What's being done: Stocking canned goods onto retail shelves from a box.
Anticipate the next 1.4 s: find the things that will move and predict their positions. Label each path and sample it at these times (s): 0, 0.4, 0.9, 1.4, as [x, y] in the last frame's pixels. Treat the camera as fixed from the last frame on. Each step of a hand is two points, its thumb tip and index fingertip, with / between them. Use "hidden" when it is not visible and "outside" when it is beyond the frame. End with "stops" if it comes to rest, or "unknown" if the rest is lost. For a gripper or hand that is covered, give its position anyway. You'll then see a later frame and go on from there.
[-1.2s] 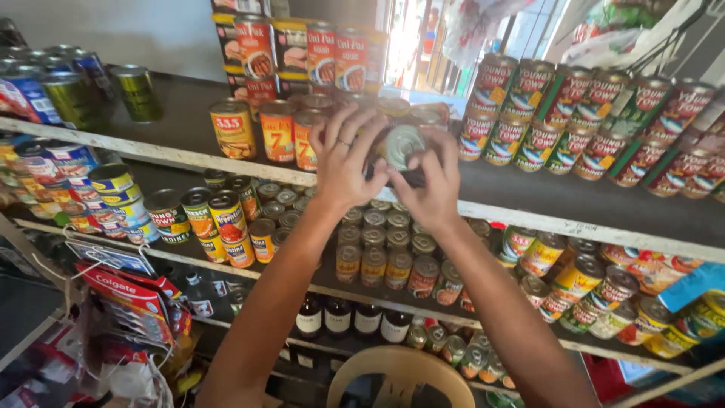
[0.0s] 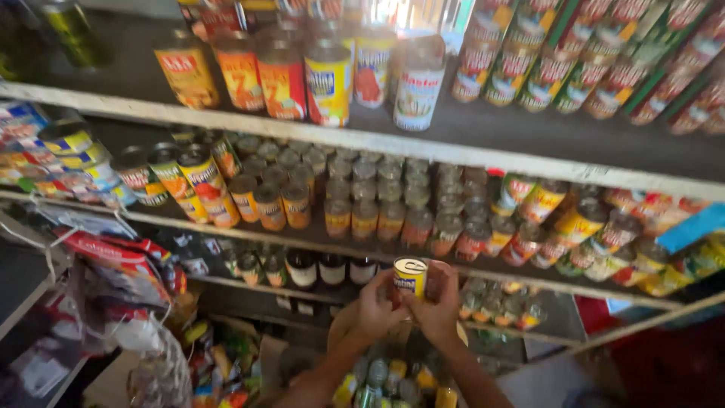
small yellow-labeled can: [410, 278] [411, 393] outside outside
left hand: [409, 300]/[400, 272] outside/[421, 403] outside outside
right hand: [405, 289]/[429, 262] [408, 405]/[415, 377] outside/[378, 407] outside

